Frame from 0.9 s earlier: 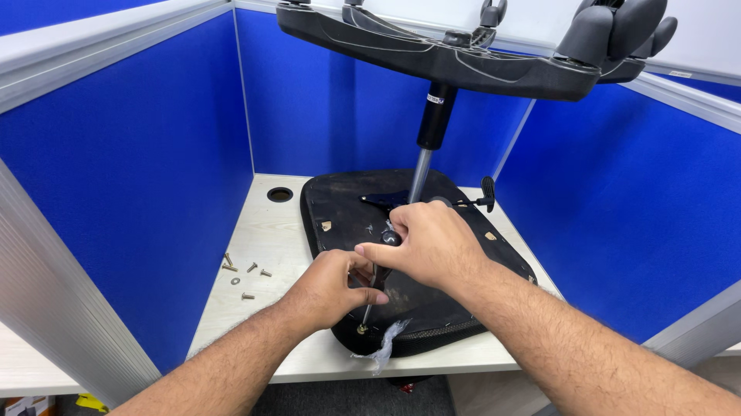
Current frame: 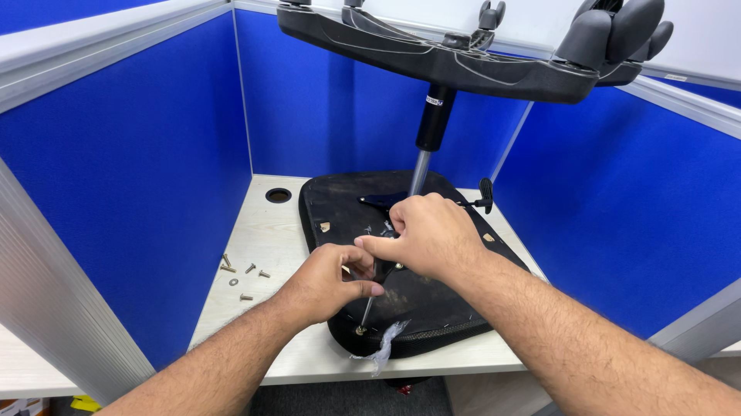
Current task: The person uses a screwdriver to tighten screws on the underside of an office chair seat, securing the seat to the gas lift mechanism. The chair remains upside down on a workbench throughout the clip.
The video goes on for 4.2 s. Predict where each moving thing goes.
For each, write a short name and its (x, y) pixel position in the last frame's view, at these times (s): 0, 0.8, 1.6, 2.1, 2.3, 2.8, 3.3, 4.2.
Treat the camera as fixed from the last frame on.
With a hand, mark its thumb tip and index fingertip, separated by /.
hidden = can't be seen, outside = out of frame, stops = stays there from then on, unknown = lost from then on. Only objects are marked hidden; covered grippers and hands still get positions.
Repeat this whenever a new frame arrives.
left hand: (382, 293)/(372, 283) (383, 295)/(382, 286) (383, 298)/(374, 282) (382, 295)/(380, 284) (381, 293)/(383, 283) (386, 305)/(376, 286) (382, 294)/(379, 287) (379, 298)/(386, 290)
right hand: (368, 247)/(413, 251) (357, 257)/(403, 253) (369, 259)/(392, 243) (382, 263)/(371, 239) (378, 262)/(381, 238) (373, 253)/(414, 252) (380, 263)/(370, 235) (376, 265)/(389, 246)

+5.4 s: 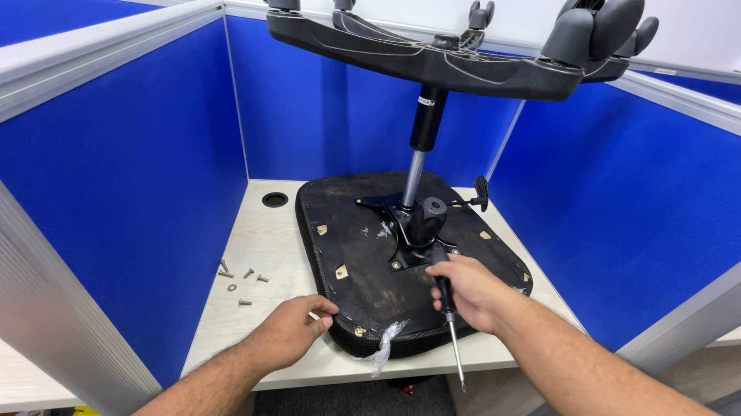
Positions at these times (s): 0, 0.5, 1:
black-handled screwdriver: (448, 312) (410, 289) (410, 290)
left hand: (329, 321)/(332, 318) (342, 325)/(340, 303) (340, 331)/(340, 268)
right hand: (431, 265)/(425, 263) (386, 295)/(383, 272) (399, 300)/(421, 274)

